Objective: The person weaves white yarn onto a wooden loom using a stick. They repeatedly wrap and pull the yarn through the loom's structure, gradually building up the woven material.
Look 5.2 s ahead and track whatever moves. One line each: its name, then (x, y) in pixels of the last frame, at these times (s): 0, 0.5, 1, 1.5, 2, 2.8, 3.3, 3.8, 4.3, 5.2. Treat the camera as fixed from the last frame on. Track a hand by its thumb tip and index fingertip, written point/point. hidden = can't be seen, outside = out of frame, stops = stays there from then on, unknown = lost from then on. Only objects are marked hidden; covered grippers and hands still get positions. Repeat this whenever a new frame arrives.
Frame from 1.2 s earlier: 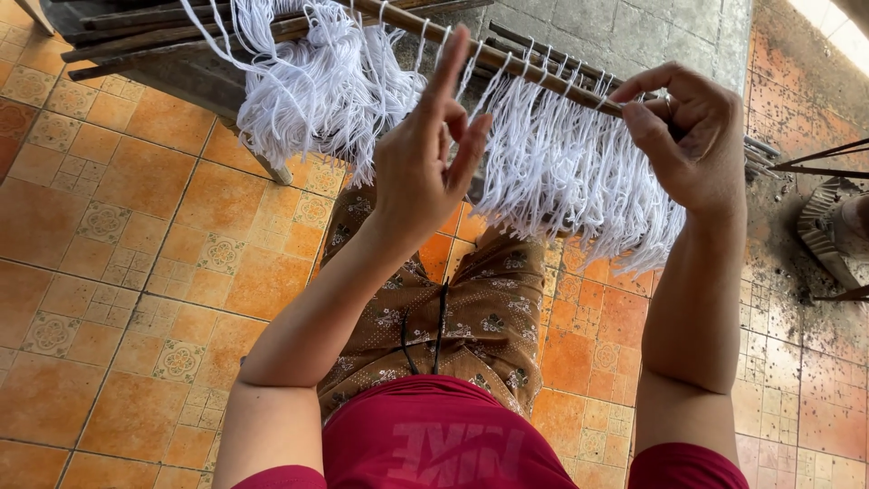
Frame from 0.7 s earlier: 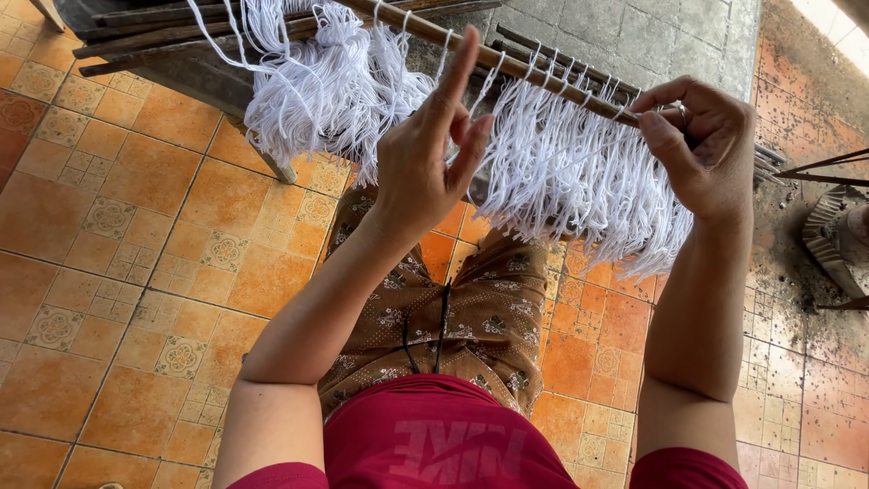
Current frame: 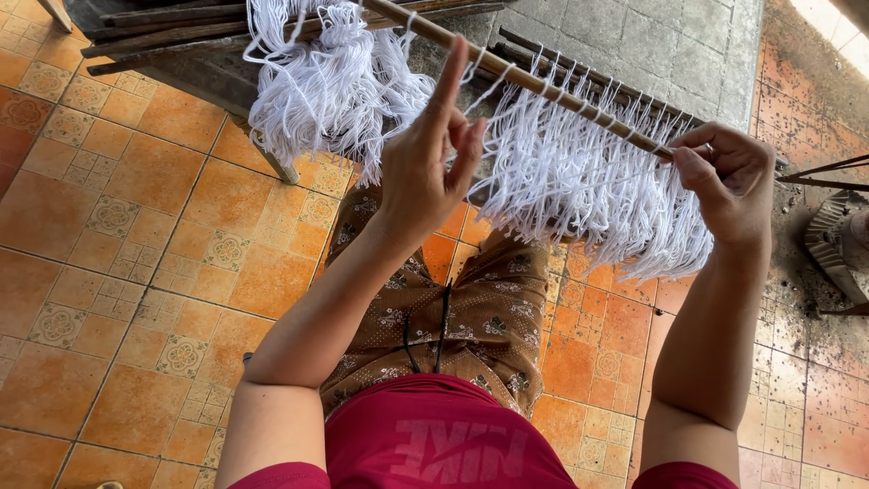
wooden stick with white yarn loops: (536, 86) (538, 99) (563, 106) (584, 119) (637, 206) (642, 176) (715, 212) (686, 171) (673, 179) (629, 123)
left hand: (485, 121)/(451, 61) (445, 88)/(401, 32) (463, 110)/(442, 59) (446, 82)/(442, 36) (628, 153)/(674, 143) (585, 160)/(606, 142) (637, 180)/(668, 162) (619, 140)/(637, 127) (604, 148)/(624, 136) (585, 104)/(597, 98)
right hand: (679, 151)/(671, 154) (698, 179)/(688, 177) (732, 192)/(722, 189) (783, 226)/(773, 221) outside/(863, 312) (566, 225)/(635, 183) (546, 230)/(540, 256) (704, 302)/(687, 290) (690, 243)/(696, 205) (727, 181)/(776, 153)

